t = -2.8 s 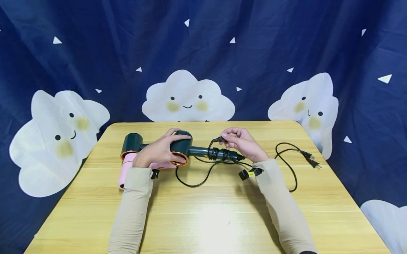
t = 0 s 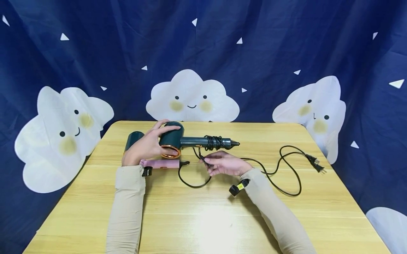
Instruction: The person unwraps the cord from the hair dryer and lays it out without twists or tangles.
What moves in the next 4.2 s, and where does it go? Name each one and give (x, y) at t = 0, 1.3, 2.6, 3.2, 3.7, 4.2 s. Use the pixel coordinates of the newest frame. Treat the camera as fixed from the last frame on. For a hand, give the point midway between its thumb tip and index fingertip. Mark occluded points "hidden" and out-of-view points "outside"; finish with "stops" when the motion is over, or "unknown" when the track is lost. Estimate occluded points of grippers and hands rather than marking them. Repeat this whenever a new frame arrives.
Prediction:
black power cord with plug: (207, 163) (224, 155) (228, 137) stops
right hand: (201, 163) (219, 152) (228, 136) stops

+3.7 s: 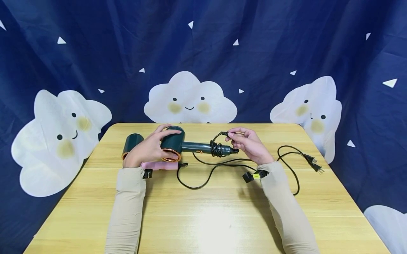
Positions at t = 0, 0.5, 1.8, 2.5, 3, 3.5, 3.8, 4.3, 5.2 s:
black power cord with plug: (228, 134) (226, 135) (220, 157) (221, 163) (222, 162) (226, 151) (230, 148) (231, 142) (230, 132)
left hand: (178, 146) (175, 144) (170, 143) stops
right hand: (227, 133) (225, 135) (218, 155) (223, 165) (222, 163) (226, 154) (228, 145) (229, 139) (230, 131)

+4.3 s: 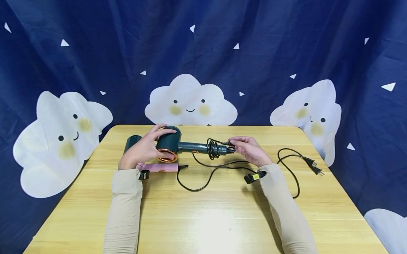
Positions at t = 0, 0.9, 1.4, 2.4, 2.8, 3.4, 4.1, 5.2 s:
black power cord with plug: (231, 144) (230, 134) (225, 136) (212, 152) (207, 161) (210, 169) (219, 165) (237, 138)
right hand: (230, 141) (231, 133) (224, 134) (210, 148) (206, 157) (206, 169) (215, 167) (232, 140)

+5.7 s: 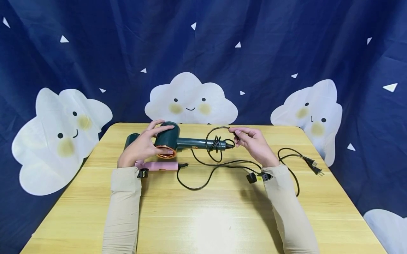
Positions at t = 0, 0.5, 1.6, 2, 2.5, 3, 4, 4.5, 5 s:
black power cord with plug: (235, 131) (230, 137) (233, 154) (238, 153) (239, 145) (241, 139) (243, 126) (245, 125) (240, 133)
right hand: (231, 131) (225, 138) (230, 151) (235, 154) (237, 146) (239, 139) (239, 125) (243, 126) (237, 135)

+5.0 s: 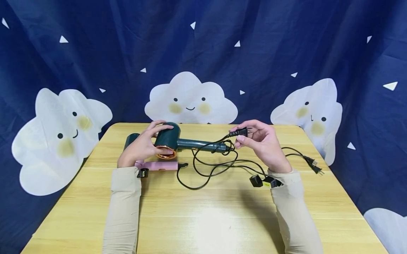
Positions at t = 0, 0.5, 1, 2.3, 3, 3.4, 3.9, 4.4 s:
black power cord with plug: (240, 133) (237, 144) (243, 144) (247, 129) (248, 119) (250, 120) (256, 129) (279, 163)
right hand: (237, 134) (235, 140) (240, 135) (242, 128) (248, 117) (252, 118) (259, 126) (286, 160)

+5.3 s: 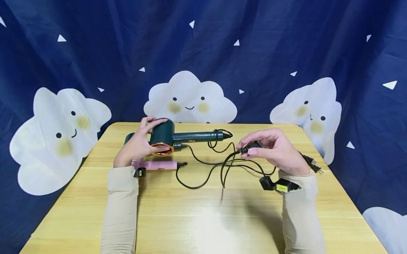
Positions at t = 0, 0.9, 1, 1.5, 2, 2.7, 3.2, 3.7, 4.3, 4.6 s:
dark green hair dryer: (172, 137) (172, 137) (173, 137) (177, 142) (181, 148) (181, 148) (176, 142) (169, 136) (172, 140) (175, 142)
black power cord with plug: (251, 147) (230, 152) (230, 152) (229, 140) (229, 131) (233, 135) (241, 147) (240, 147) (230, 153) (229, 143)
left hand: (166, 135) (164, 135) (165, 135) (170, 139) (175, 144) (176, 145) (169, 139) (161, 133) (163, 135) (166, 138)
right hand: (244, 149) (222, 154) (222, 154) (223, 142) (227, 129) (233, 131) (241, 145) (234, 147) (222, 150) (224, 141)

